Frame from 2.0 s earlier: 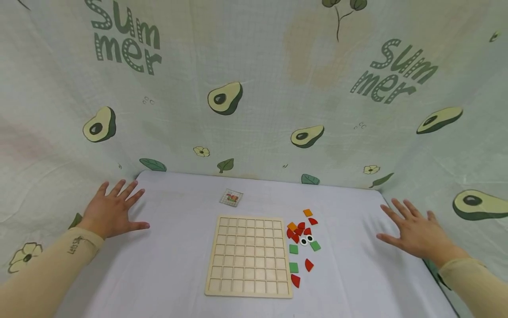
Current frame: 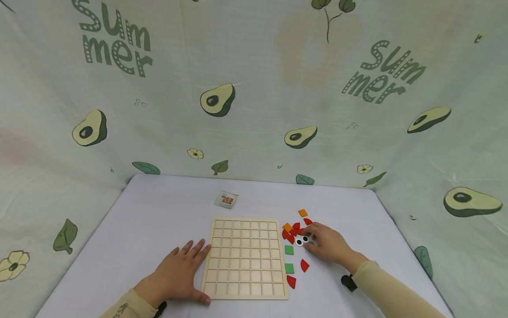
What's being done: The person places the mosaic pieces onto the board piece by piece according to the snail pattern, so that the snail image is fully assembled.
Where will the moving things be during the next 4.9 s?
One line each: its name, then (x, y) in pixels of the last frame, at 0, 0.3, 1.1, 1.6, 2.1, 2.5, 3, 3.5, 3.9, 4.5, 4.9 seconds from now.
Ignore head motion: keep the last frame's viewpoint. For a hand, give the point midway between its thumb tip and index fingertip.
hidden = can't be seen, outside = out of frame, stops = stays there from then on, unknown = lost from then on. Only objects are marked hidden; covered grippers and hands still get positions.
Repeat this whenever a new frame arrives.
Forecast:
white eye tile with black dot: (305, 238) (304, 239) (306, 239) (302, 236) (262, 226) (230, 230) stops
right hand: (305, 245) (305, 245) (306, 245) (302, 241) (262, 231) (229, 234) (226, 235) (228, 235) (269, 230) (302, 247) (300, 248)

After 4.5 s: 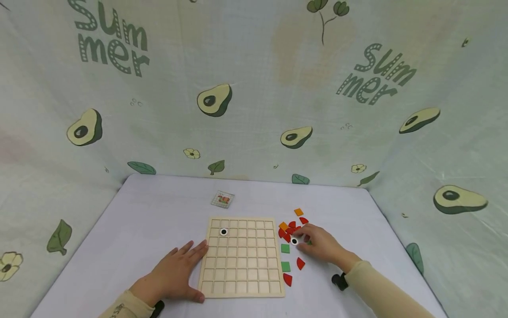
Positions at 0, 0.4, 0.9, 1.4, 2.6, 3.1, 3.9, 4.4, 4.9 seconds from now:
white eye tile with black dot: (294, 241) (294, 240) (295, 238) (297, 239) (294, 237) (269, 229) (233, 231) stops
right hand: (297, 245) (296, 246) (296, 244) (297, 244) (295, 243) (270, 234) (233, 235) (240, 235) (281, 233)

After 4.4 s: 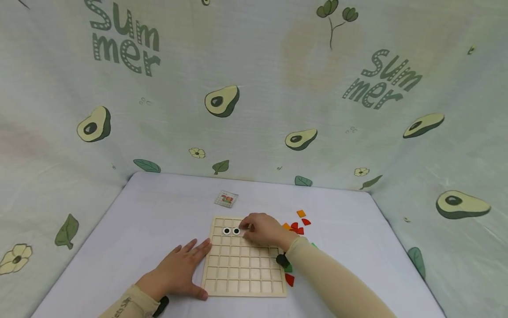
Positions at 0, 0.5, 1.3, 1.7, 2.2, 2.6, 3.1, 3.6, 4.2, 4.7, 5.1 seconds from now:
red quarter-circle tile: hidden hidden (300, 231) (300, 231) (300, 231) (300, 231) (301, 231) (302, 231) (303, 233) (293, 228) (254, 230)
right hand: (244, 234) (285, 234) (311, 241) (313, 238) (304, 234) (305, 235) (304, 235) (306, 237) (305, 238) (293, 234) (255, 234)

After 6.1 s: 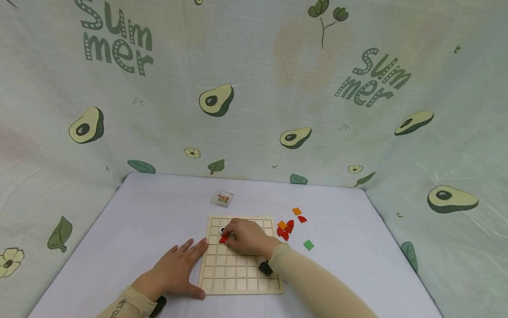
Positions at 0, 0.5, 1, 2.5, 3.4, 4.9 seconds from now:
right hand: (223, 242) (224, 242) (247, 240) (305, 223) (303, 228) (304, 230)

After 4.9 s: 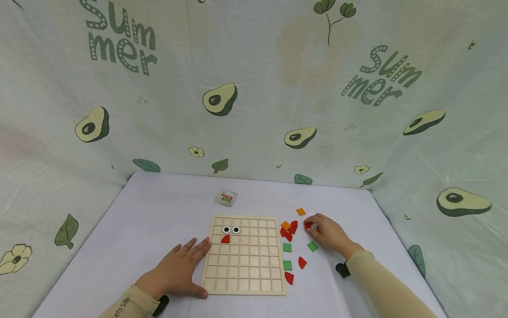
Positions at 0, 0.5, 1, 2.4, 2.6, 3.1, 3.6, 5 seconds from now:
red quarter-circle tile: (308, 225) (304, 226) (273, 227) (235, 239) stops
right hand: (308, 231) (303, 233) (272, 232) (236, 242) (237, 242) (242, 242) (267, 235) (296, 233)

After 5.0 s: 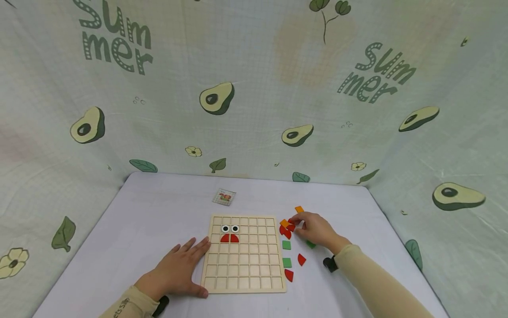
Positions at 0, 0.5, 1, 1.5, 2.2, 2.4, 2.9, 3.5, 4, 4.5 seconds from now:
red quarter-circle tile: (291, 228) (292, 227) (293, 228) (295, 229) (290, 227) (287, 226) (264, 227) (245, 238) stops
right hand: (295, 230) (296, 232) (296, 233) (297, 234) (293, 232) (290, 231) (265, 231) (245, 240) (245, 241) (262, 234)

